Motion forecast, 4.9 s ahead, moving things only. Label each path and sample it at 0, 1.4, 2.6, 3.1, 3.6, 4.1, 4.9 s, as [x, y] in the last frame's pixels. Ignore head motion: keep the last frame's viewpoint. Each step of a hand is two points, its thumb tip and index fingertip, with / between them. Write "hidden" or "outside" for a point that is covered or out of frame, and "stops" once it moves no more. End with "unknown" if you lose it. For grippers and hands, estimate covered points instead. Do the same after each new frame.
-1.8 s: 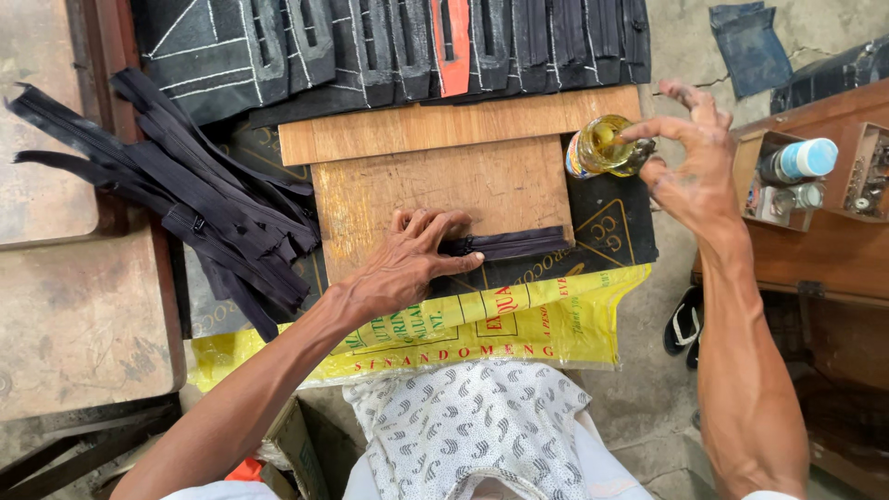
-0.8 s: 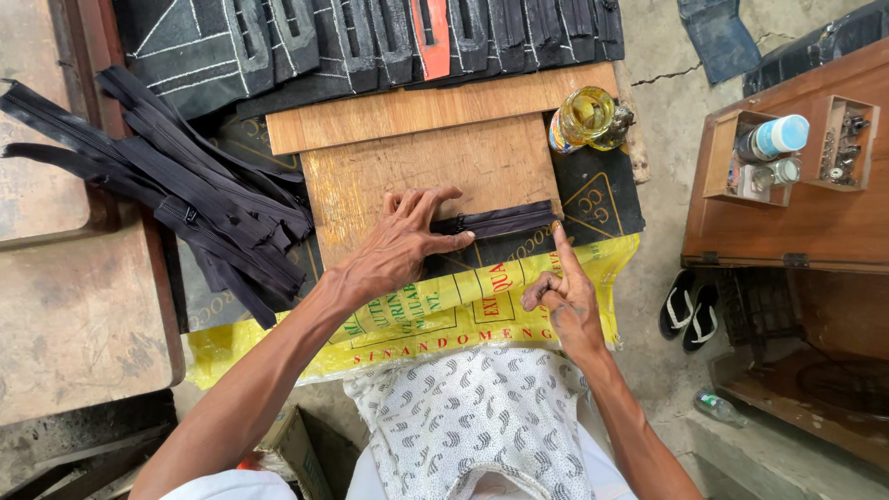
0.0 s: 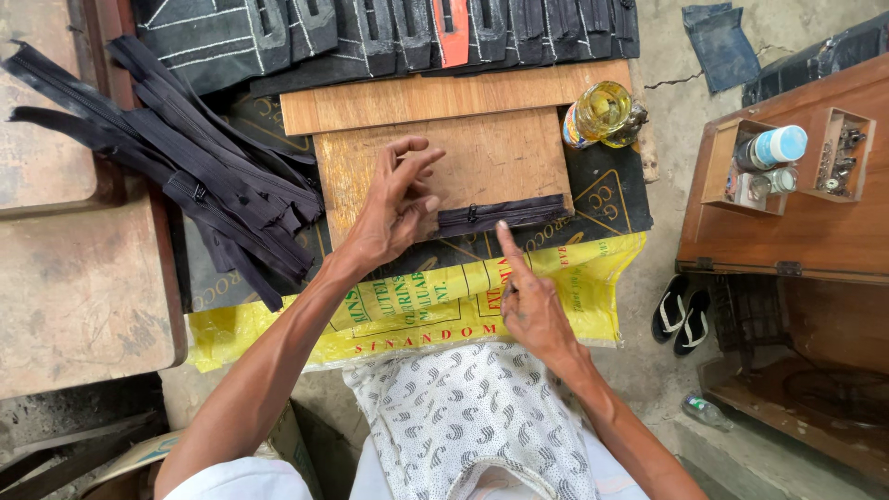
right hand: [516, 299]/[508, 222] [477, 296]/[448, 233] [600, 211]/[576, 202] [576, 238]/[557, 208] [583, 250]/[560, 216] [572, 262]/[556, 216] [649, 129]/[617, 128]

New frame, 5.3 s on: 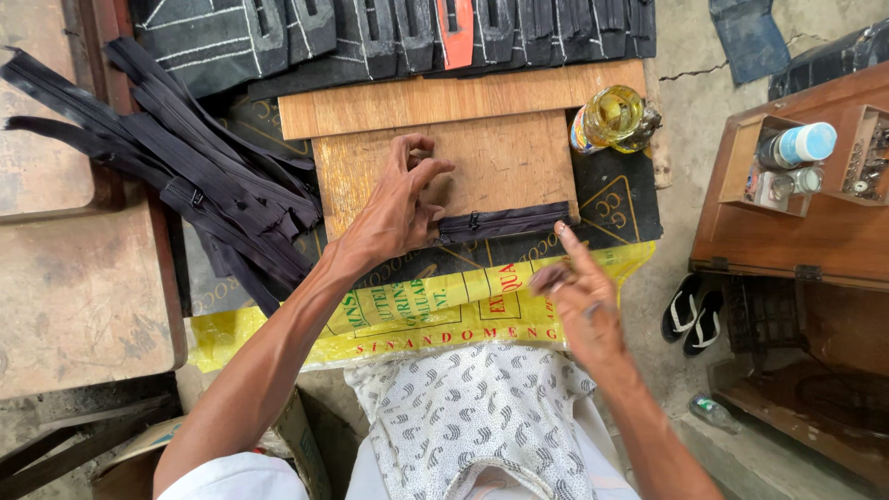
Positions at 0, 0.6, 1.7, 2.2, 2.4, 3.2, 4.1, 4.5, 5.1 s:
short dark navy zipper: [503, 222] [504, 222] [505, 222] [505, 223] [504, 223] [485, 224] [474, 229] [480, 226] [500, 48]
left hand: [434, 215]/[449, 168] [435, 215]/[448, 166] [432, 213]/[449, 165] [432, 213]/[447, 167] [433, 215]/[446, 168] [429, 207]/[446, 162] [430, 211]/[447, 161] [429, 211]/[446, 152] [422, 176]/[406, 111]
right hand: [568, 290]/[565, 227] [494, 314]/[505, 233] [509, 309]/[508, 229] [478, 319]/[449, 241] [478, 305]/[456, 235] [493, 224]/[470, 185] [480, 230]/[451, 191] [481, 230]/[453, 187] outside

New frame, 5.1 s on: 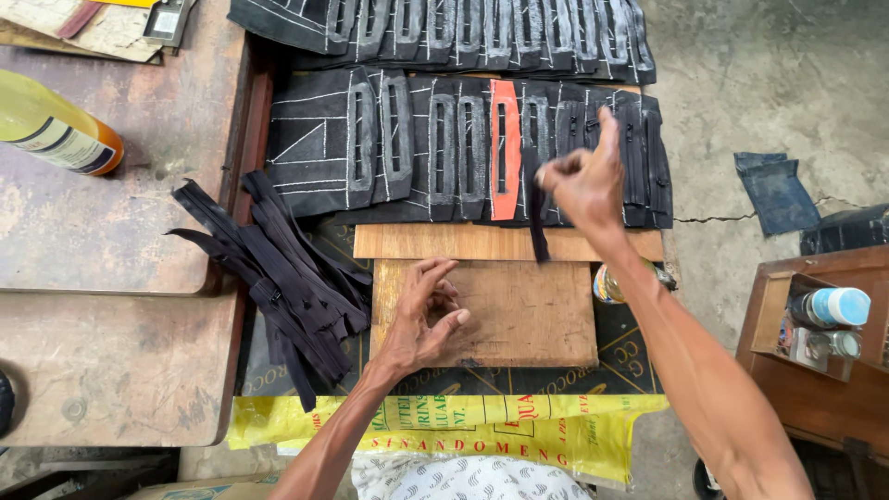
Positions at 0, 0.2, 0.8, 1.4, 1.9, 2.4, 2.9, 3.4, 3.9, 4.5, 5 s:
short dark navy zipper: [538, 219] [542, 170] [547, 157] [543, 165] stops
short dark navy zipper: hidden hidden hidden hidden [371, 261] [476, 335] [528, 326] [549, 326] [552, 336] [578, 353] [581, 354]
left hand: [463, 313]/[456, 262] [461, 313]/[456, 265] [449, 299]/[445, 308] [362, 354]/[369, 351] [323, 339]/[294, 321] [486, 320]/[493, 305] [525, 353]/[522, 293] [553, 344]/[551, 345] [554, 337]/[543, 353] [576, 348]/[568, 356] [580, 350]/[564, 359]
right hand: [547, 171]/[609, 107] [555, 119]/[607, 65] [558, 100]/[576, 61] [373, 268]/[361, 217] [384, 260]/[400, 174] [538, 284]/[554, 229] [552, 312]/[596, 241] [565, 313]/[603, 260] [567, 315]/[603, 270] [646, 381]/[673, 356] [625, 379]/[644, 349]

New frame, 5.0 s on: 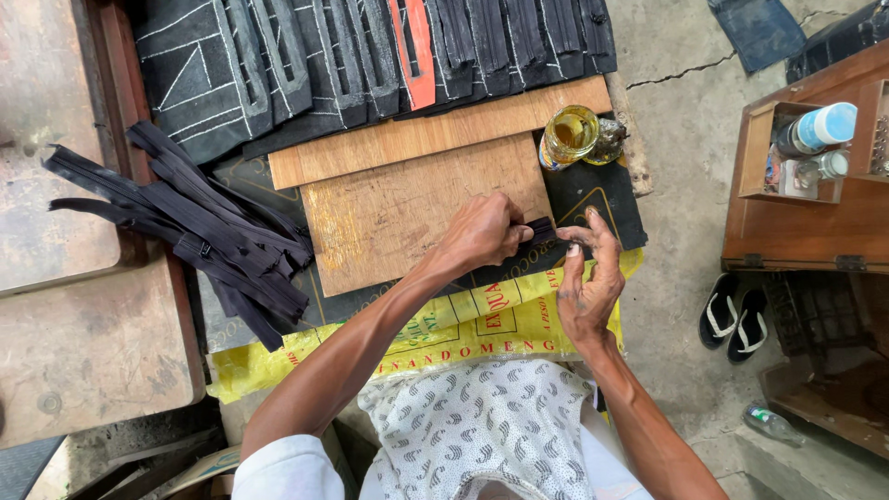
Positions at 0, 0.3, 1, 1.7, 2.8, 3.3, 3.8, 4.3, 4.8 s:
short dark navy zipper: [529, 233] [526, 234] [487, 242] stops
left hand: [529, 229]/[515, 243] [524, 231]/[516, 237] [448, 250]/[441, 252] [432, 253]/[429, 250] [426, 264]/[438, 255] [422, 268]/[445, 259] [425, 267]/[445, 256] [415, 254]/[431, 228] [426, 254]/[451, 222]
right hand: [577, 247]/[591, 212] [568, 248]/[581, 209] [540, 244]/[571, 201] [509, 246]/[551, 194] [506, 243]/[542, 199] [472, 258]/[535, 202] [519, 256]/[548, 213] [457, 294]/[439, 256] [495, 284]/[481, 244]

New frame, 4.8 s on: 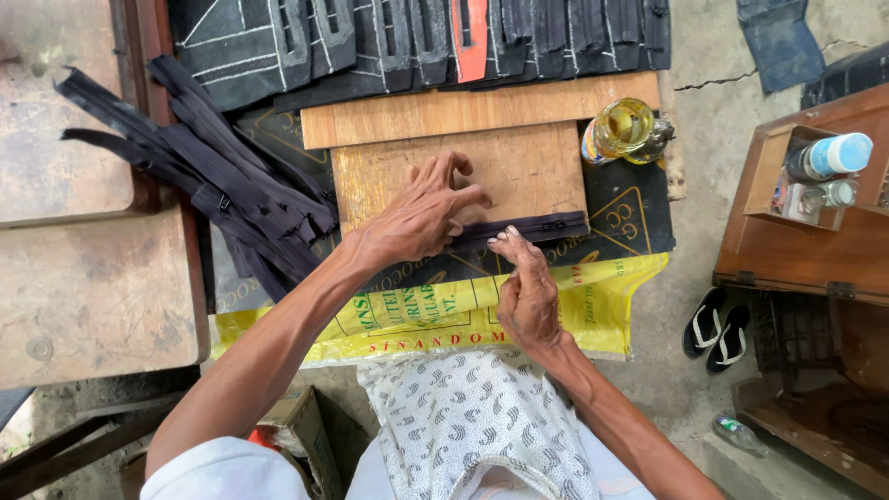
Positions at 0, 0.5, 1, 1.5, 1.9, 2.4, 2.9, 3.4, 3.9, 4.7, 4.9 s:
short dark navy zipper: [520, 231] [517, 232] [518, 233] [530, 234] [532, 221] [539, 223] [534, 227] stops
left hand: [453, 234]/[485, 204] [450, 236]/[496, 205] [449, 238]/[494, 206] [495, 225]/[547, 226] [499, 236]/[552, 236] [507, 232]/[533, 225] [498, 236]/[558, 221] [495, 235]/[560, 218] [502, 231]/[551, 220] stops
right hand: [521, 272]/[518, 229] [608, 247]/[614, 204] [648, 173]/[617, 137] [681, 168]/[656, 135] [653, 234]/[670, 184] [598, 259]/[615, 191] [601, 262]/[608, 204] [607, 261]/[631, 198] [640, 261]/[675, 188] [574, 308]/[591, 237] [572, 310]/[583, 231]

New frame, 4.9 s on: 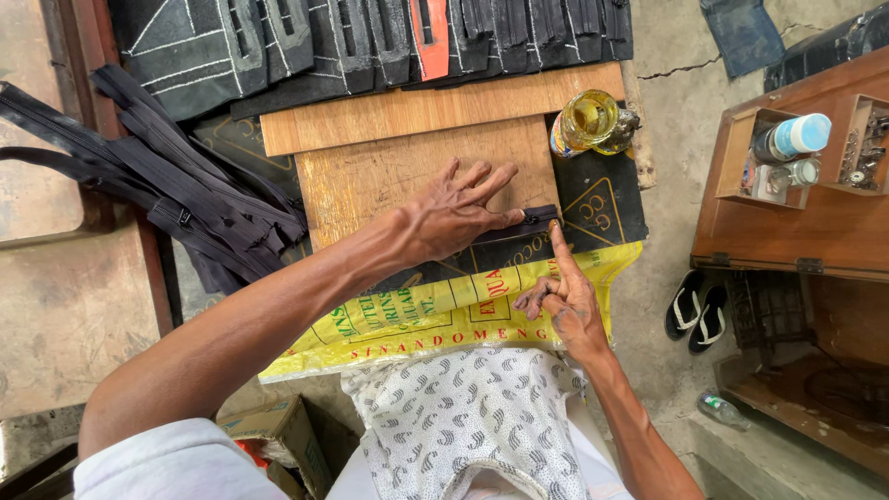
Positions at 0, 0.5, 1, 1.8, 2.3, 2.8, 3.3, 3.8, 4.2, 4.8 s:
left hand: [479, 230]/[523, 217] [428, 200]/[512, 173] [425, 233]/[475, 158] [424, 229]/[470, 159] [418, 229]/[471, 161] [418, 235]/[469, 161] [420, 233]/[464, 162] stops
right hand: [547, 304]/[555, 224] [530, 312]/[523, 231] [498, 314]/[474, 242] [475, 319]/[443, 248] [465, 316]/[443, 246] [477, 320]/[447, 252] [639, 138]/[609, 132] [582, 234]/[562, 216] [575, 241]/[554, 212] [580, 252]/[556, 214]

